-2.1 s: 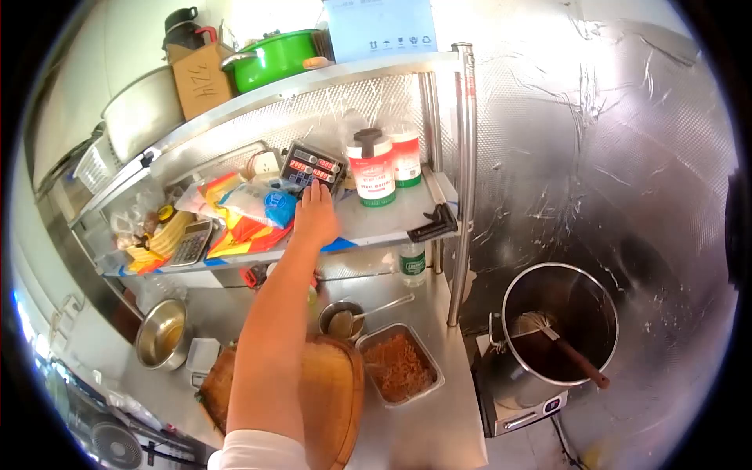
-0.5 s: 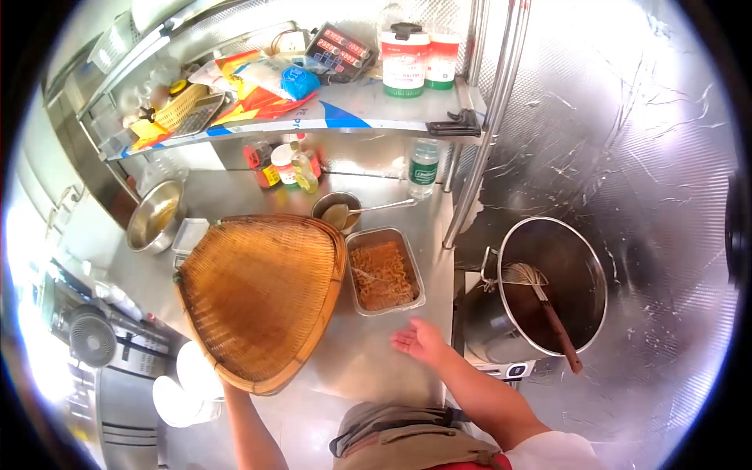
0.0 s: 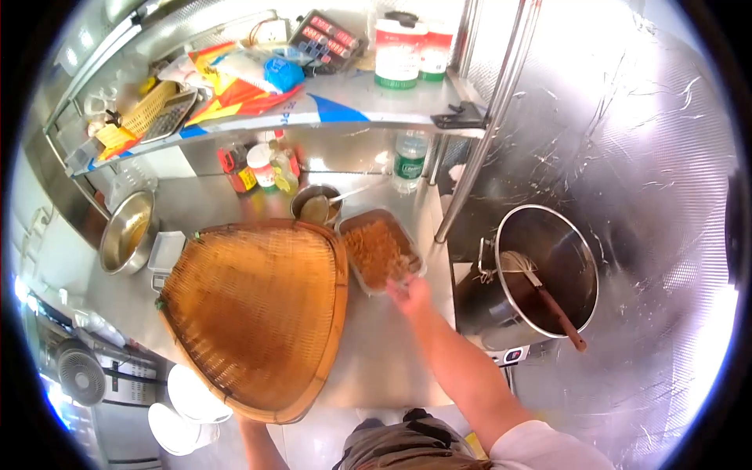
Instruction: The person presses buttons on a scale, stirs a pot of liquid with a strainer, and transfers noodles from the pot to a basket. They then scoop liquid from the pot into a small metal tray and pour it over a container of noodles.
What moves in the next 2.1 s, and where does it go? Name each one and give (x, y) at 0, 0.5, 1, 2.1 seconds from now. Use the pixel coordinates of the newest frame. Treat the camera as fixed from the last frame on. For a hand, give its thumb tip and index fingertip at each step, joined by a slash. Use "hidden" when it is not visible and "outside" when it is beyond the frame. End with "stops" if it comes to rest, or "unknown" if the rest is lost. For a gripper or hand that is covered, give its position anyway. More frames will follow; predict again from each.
woven bamboo basket: hidden (262, 313) (308, 361) (373, 342)
rectangular metal tray of noodles: (380, 250) (384, 221) stops
right hand: (410, 279)/(405, 277) (327, 296)/(327, 287) (383, 406)/(377, 394) (495, 308)/(496, 287)

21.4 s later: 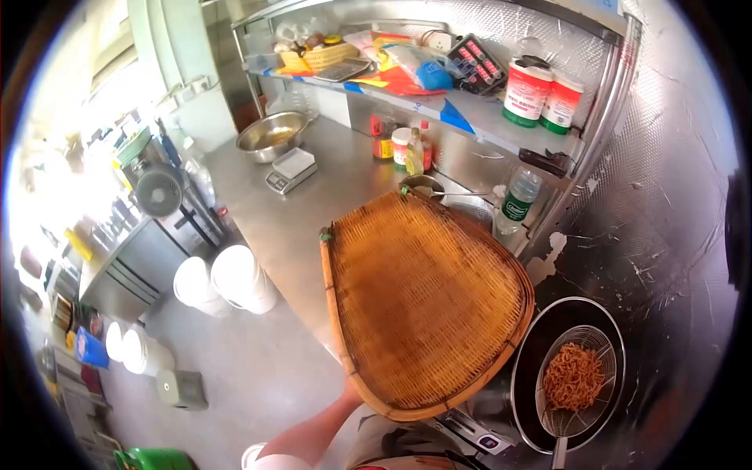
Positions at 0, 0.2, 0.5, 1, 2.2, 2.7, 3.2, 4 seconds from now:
woven bamboo basket: hidden hidden hidden hidden hidden (405, 310) (412, 304) (427, 311)
wire strainer with wooden handle: hidden (611, 357) (585, 377) (608, 360) (592, 367) (502, 276) (473, 211) (619, 345)
bunch of cooked noodles: hidden (610, 349) (583, 367) (605, 349) (591, 357) (493, 271) (401, 292) (426, 299)

